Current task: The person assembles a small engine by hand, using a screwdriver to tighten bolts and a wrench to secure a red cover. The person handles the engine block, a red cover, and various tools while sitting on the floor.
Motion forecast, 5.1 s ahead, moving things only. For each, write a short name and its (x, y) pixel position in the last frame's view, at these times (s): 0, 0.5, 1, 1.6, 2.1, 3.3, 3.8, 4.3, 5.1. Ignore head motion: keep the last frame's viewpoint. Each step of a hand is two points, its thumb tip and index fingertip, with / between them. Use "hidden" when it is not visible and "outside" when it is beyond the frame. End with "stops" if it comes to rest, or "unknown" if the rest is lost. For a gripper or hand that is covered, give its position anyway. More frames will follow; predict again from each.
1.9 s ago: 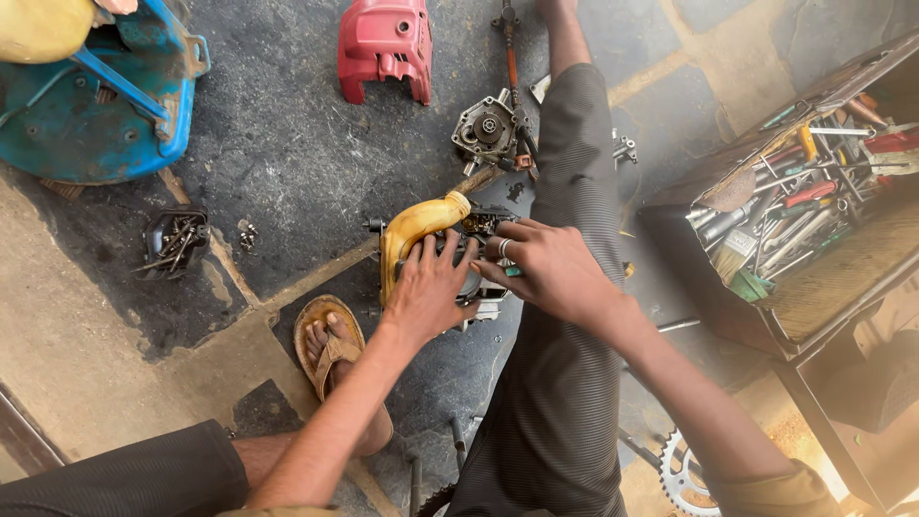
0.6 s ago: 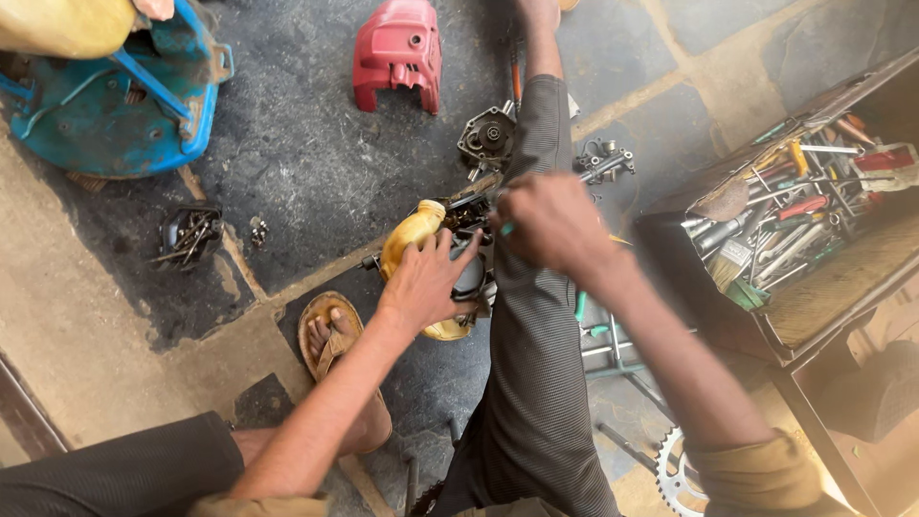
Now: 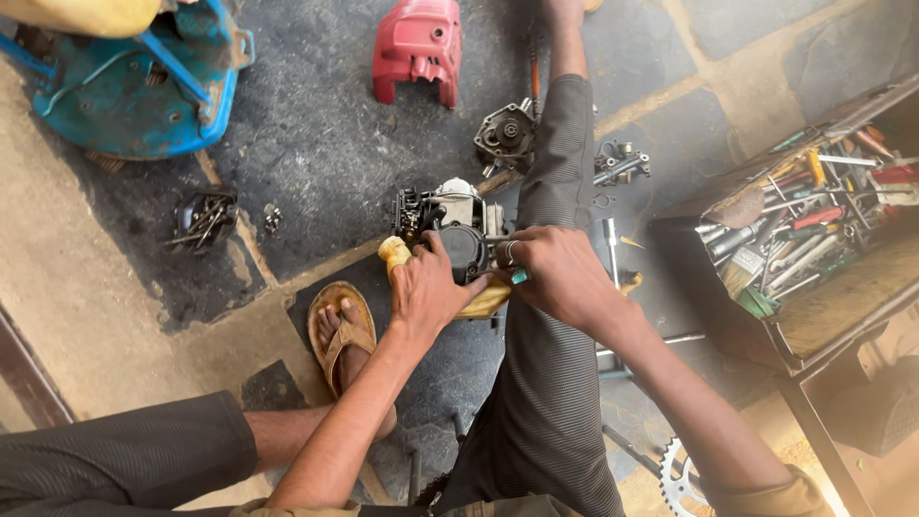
teal T-handle screwdriver: (520, 274) (524, 257) (514, 242) (496, 260) hidden (506, 258) (508, 250) (500, 245) (504, 241)
left hand: (492, 279)/(425, 236) (498, 277)/(434, 236) (500, 278)/(437, 235) (501, 276)/(436, 227) (503, 281)/(440, 234) (484, 296)/(452, 234) (486, 296)/(457, 243) stops
right hand: (508, 280)/(510, 265) (508, 261)/(514, 252) (503, 254)/(504, 243) (458, 261)/(487, 249) (457, 232)/(490, 256) (478, 248)/(507, 250) (477, 242)/(503, 241) (473, 243)/(492, 236) (481, 242)/(485, 231)

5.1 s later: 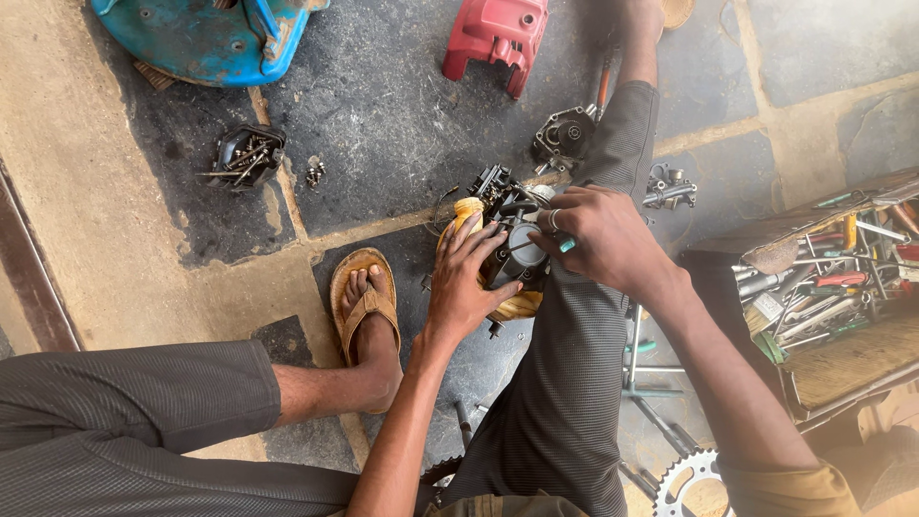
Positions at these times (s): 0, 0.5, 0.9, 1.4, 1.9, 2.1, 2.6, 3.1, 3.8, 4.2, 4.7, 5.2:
teal T-handle screwdriver: (564, 244) (548, 257) (517, 231) (531, 235) (566, 197) (568, 214) (576, 208) (577, 189) (583, 203) stops
left hand: (522, 291)/(503, 236) (525, 288)/(504, 235) (518, 270)/(502, 237) (516, 246)/(510, 239) (524, 236)/(518, 227) stops
right hand: (541, 240)/(548, 230) (539, 252)/(539, 240) (512, 233)/(532, 216) (504, 163)/(497, 164) (567, 218)/(560, 184) (561, 230)/(544, 182) (571, 208)/(581, 195) (586, 212)/(598, 191) (588, 184)/(602, 185) (576, 180)/(592, 188) (592, 211)/(564, 171) (567, 191)/(570, 180)

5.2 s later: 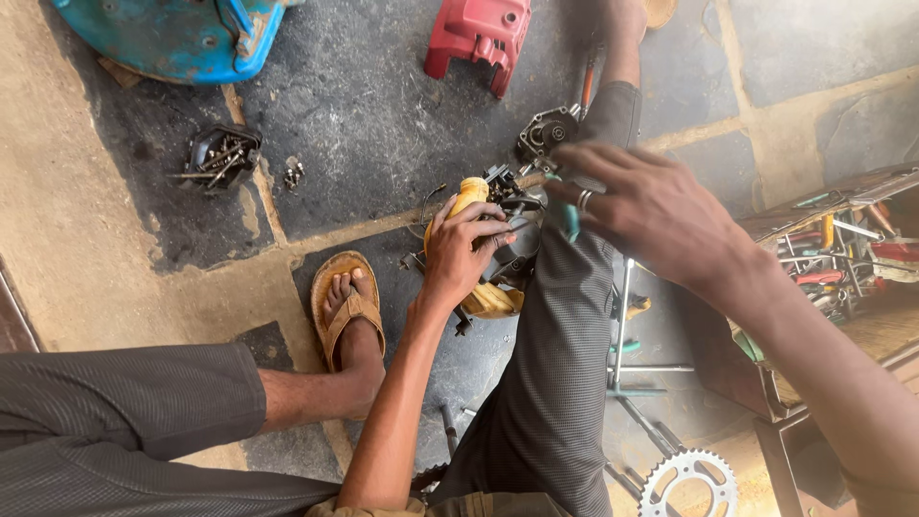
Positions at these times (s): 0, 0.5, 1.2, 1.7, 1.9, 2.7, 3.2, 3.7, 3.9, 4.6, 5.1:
right hand: (548, 196)/(551, 184) (567, 222)/(543, 179) (578, 219)/(551, 207) (582, 226)/(553, 187) (562, 203)/(587, 218) (554, 217)/(549, 192) (560, 212)/(562, 194) (567, 208)/(566, 190) (591, 198)/(562, 176) (603, 203)/(553, 175) (596, 189)/(563, 183)

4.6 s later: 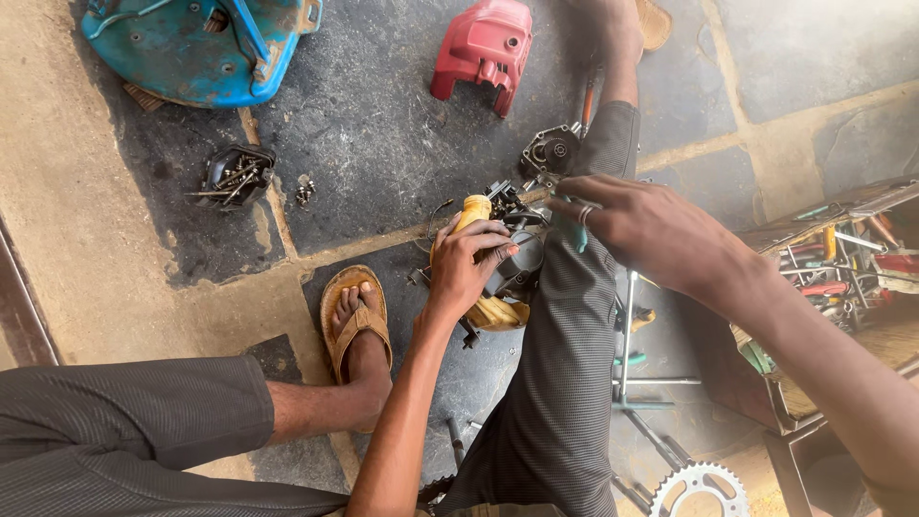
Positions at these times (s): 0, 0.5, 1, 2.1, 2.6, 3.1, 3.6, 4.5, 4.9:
teal T-handle screwdriver: (573, 220) (563, 218) (562, 216) (539, 204) (530, 212) (533, 208) (545, 249) hidden hidden
left hand: (517, 249)/(511, 242) (516, 247)/(511, 241) (515, 246)/(509, 240) (497, 250)/(495, 238) (500, 245)/(497, 236) (520, 296)/(498, 219) (514, 306)/(492, 228) (514, 312)/(477, 245) (518, 317)/(478, 257)
right hand: (604, 218)/(555, 191) (597, 204)/(566, 199) (589, 212)/(574, 207) (543, 220)/(560, 239) (531, 224)/(563, 231) (524, 217)/(521, 182) (559, 281)/(507, 225) (524, 287)/(538, 276) (518, 306)/(529, 289)

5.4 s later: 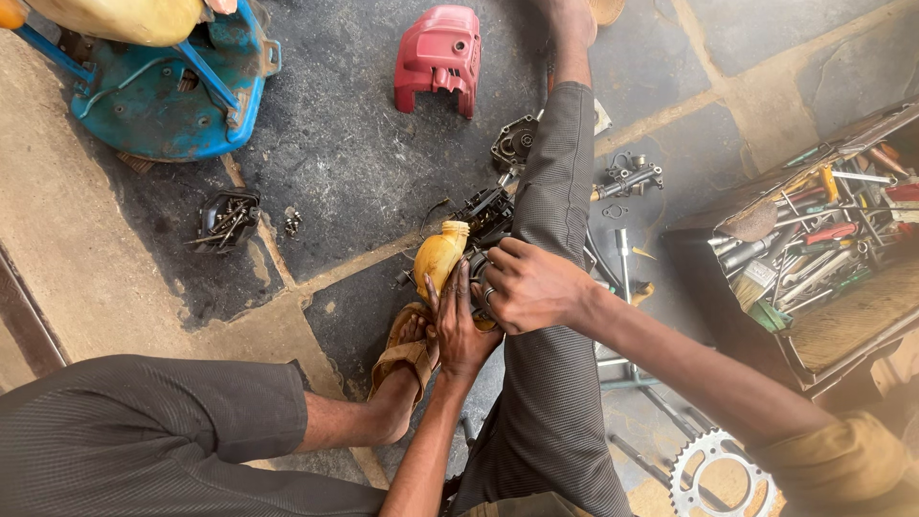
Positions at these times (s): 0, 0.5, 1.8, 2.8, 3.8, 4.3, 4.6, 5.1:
small engine with yellow fuel tank: (464, 266) (466, 266) (475, 253) stops
teal T-handle screwdriver: hidden hidden hidden (573, 276) (565, 251) (557, 265) (551, 274) (539, 268)
left hand: (526, 321)/(459, 262) (526, 318)/(462, 264) (522, 301)/(470, 253) (524, 302)/(474, 252) (517, 291)/(469, 245) stops
right hand: (500, 301)/(512, 286) (508, 316)/(526, 300) (510, 304)/(506, 282) (574, 266)/(554, 245) (565, 258)/(551, 233) (519, 260)/(548, 257) (531, 240)/(551, 257) (532, 227)/(551, 256)

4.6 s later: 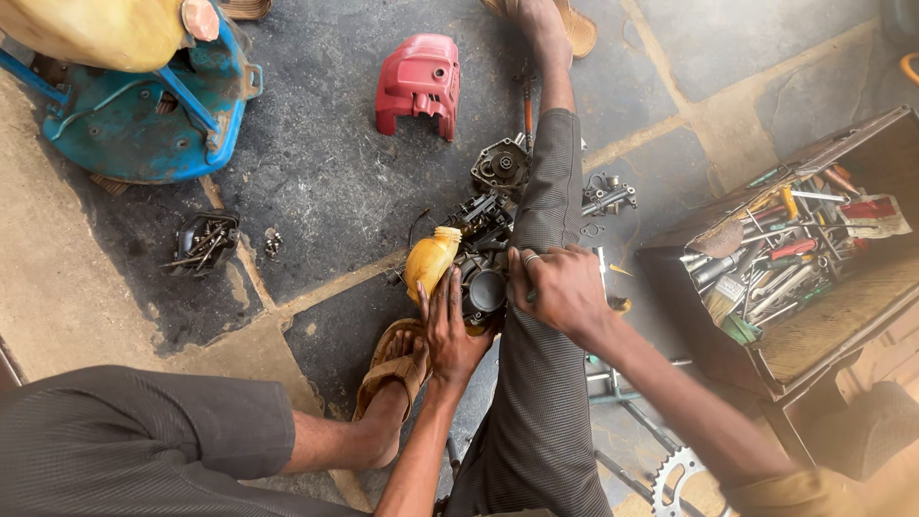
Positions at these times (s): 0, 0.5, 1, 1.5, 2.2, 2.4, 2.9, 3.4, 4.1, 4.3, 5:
teal T-handle screwdriver: (531, 293) (520, 288) (536, 257) (538, 336) (526, 330) (522, 329) (514, 325) (515, 329) (513, 327) (512, 327) (529, 319)
right hand: (511, 260)/(531, 277) (511, 247)/(530, 275) (565, 284)/(559, 284) (549, 358)/(518, 312) (549, 332)/(518, 322) (540, 321)/(529, 311) (535, 384)/(545, 355) (548, 367)/(549, 363) (526, 375)/(497, 350) (562, 345)/(515, 321) (534, 316)/(516, 289)

